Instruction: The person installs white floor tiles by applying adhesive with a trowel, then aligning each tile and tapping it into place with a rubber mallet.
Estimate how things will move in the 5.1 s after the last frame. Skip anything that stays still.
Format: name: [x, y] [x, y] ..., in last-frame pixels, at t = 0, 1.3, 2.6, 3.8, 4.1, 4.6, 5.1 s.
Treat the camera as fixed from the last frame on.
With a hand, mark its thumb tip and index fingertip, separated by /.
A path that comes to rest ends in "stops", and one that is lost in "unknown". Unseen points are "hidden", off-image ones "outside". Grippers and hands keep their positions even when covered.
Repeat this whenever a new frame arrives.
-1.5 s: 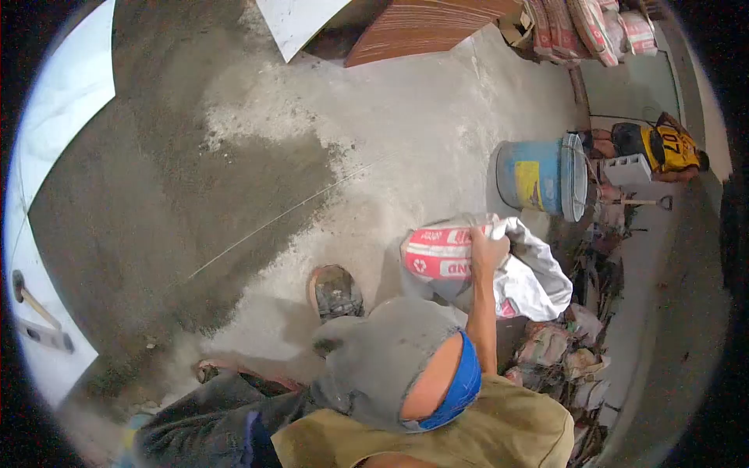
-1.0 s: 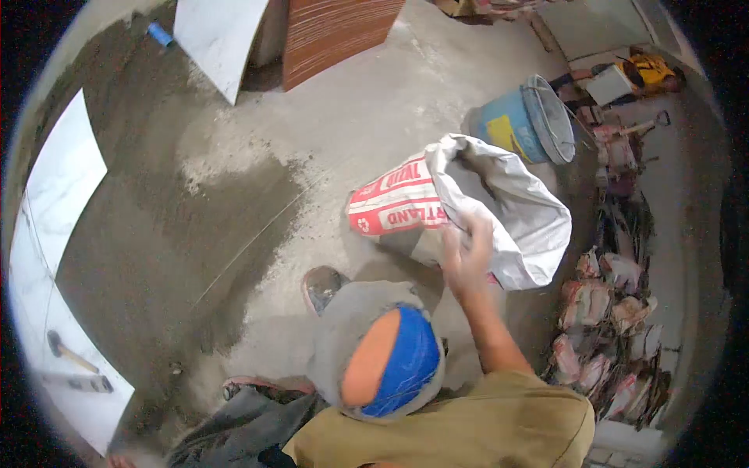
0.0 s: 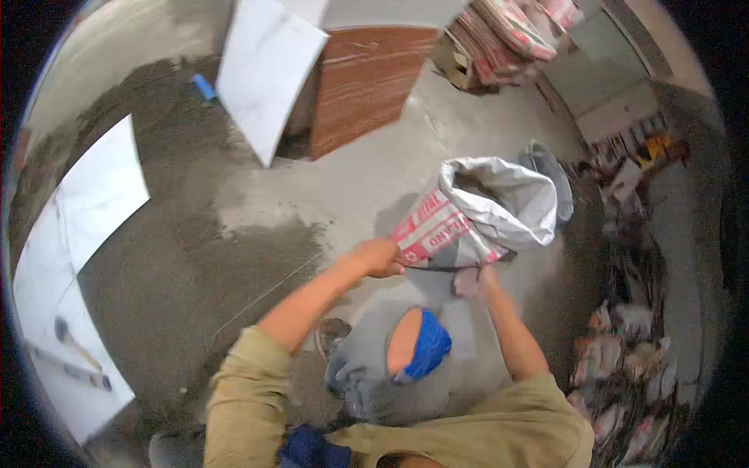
open white and red cement sack: [474, 216] [527, 224] [527, 224] [489, 230] [484, 230] [471, 236] [452, 238]
left hand: [399, 268]/[399, 242] [389, 280]/[374, 270] [328, 277]/[312, 264] [94, 241]/[99, 241] [55, 309]/[57, 304] unknown
right hand: [477, 262]/[462, 269] [279, 99]/[280, 111] [274, 100]/[270, 107] [496, 220]/[498, 214] [465, 280]/[470, 281] [521, 254]/[519, 257] [401, 285]/[396, 284]

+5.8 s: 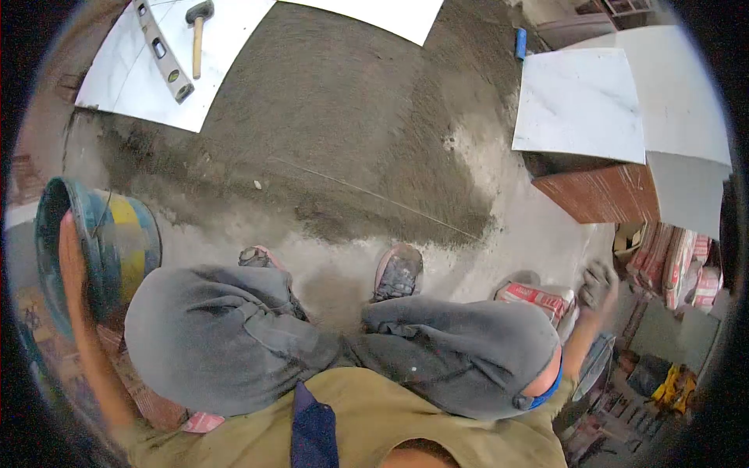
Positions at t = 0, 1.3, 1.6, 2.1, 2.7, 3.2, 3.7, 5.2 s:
teal bucket with yellow label: [99, 255] [96, 241] [97, 248] [93, 247] [79, 240] [87, 243] [88, 247] [41, 257]
left hand: [69, 223]/[69, 211] [70, 217]/[74, 216] [69, 216]/[72, 215] [82, 225]/[78, 216] [84, 222]/[75, 215] stops
right hand: [607, 270]/[596, 261] [405, 87]/[398, 90] [406, 60]/[400, 56] [460, 125]/[466, 104] [504, 334]/[501, 327] [507, 333]/[501, 328] [599, 291]/[592, 282] [228, 157]/[241, 159]

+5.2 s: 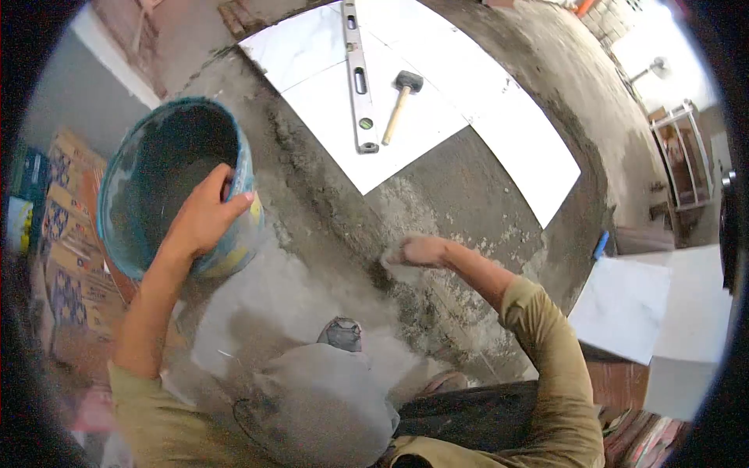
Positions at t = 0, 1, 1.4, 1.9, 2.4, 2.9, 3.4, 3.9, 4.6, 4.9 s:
teal bucket with yellow label: [181, 190] [169, 212] [204, 232] [240, 268] [328, 216] [280, 246] [239, 261] [238, 303] [277, 272] [287, 269]
left hand: [248, 196]/[232, 183] [242, 217]/[226, 188] [244, 299]/[238, 273] [296, 345]/[287, 317] [266, 255]/[266, 229] [296, 325]/[282, 295] [293, 333]/[281, 313] [295, 380]/[285, 352] [297, 369]/[288, 349] [300, 365]/[289, 351]
right hand: [393, 246]/[396, 252] [433, 241]/[440, 232] [476, 278]/[476, 270] [585, 375]/[588, 367] outside [536, 441]/[535, 437] [539, 454]/[533, 450] outside [479, 254]/[472, 247] [503, 267]/[497, 269]

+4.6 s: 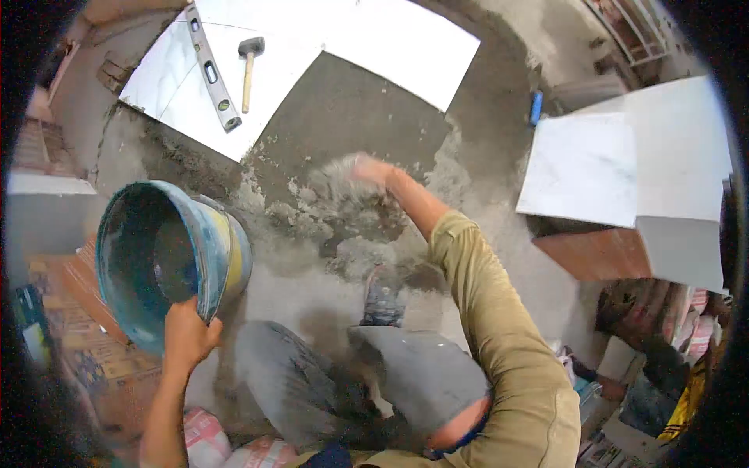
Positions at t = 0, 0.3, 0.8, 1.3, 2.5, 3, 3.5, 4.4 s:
teal bucket with yellow label: [173, 263] [177, 258] [164, 257] [166, 256] [191, 256] [216, 253] [213, 251] [189, 253]
left hand: [212, 322]/[204, 310] [211, 318]/[202, 312] [212, 319]/[202, 310] [213, 319]/[203, 309] [209, 317]/[196, 305] [210, 310]/[186, 304] [209, 311]/[187, 307] [215, 312]/[207, 308]
right hand: [348, 170]/[345, 167] [386, 170]/[383, 174] [339, 163]/[337, 170] [307, 158]/[302, 165] [561, 273]/[566, 269] [521, 389]/[521, 390] [565, 396]/[559, 394] [429, 165]/[424, 169]

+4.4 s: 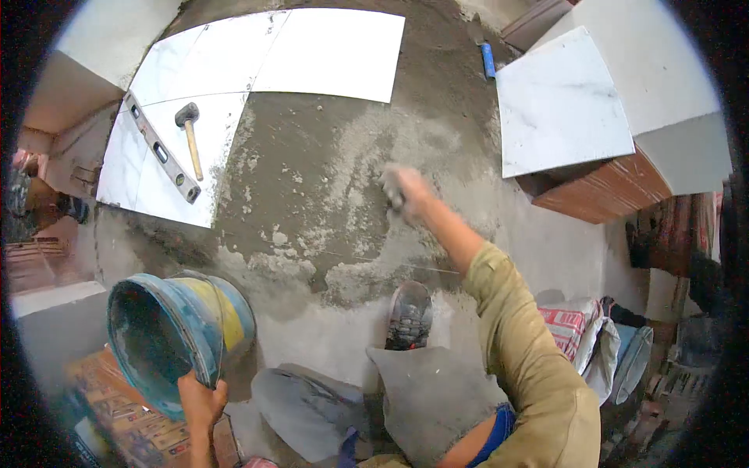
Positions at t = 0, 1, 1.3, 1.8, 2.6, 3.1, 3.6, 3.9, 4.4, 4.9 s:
teal bucket with yellow label: [179, 337] [176, 335] [178, 336] [183, 339] [226, 341] [195, 327] [177, 337] [167, 340] [159, 338] [156, 339]
left hand: [217, 382]/[209, 379] [219, 382]/[207, 383] [219, 383]/[208, 380] [217, 384]/[202, 373] [239, 378]/[208, 378] [203, 349]/[192, 349] [197, 314]/[183, 320] stops
right hand: [385, 170]/[382, 176] [355, 123]/[346, 125] [321, 169]/[316, 177] [389, 165]/[390, 159] [593, 333]/[593, 331] [578, 343]/[586, 336] [566, 229]/[557, 225] [339, 196]/[340, 202] [278, 177]/[277, 182] [247, 167]/[250, 169]

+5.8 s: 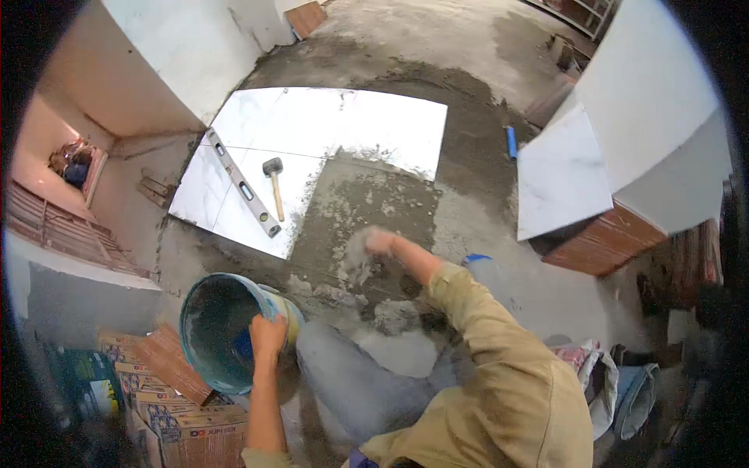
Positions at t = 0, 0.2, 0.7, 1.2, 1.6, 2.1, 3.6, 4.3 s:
teal bucket with yellow label: [239, 331] [241, 332] [252, 323] [246, 330] [241, 329] [230, 333] [236, 325] [238, 327]
right hand: [367, 226]/[363, 224] [436, 212]/[433, 209] [602, 370]/[604, 367] [568, 389]/[562, 393] [620, 352]/[616, 356] [433, 260]/[433, 259] [326, 271]/[327, 272] [368, 215]/[364, 204]

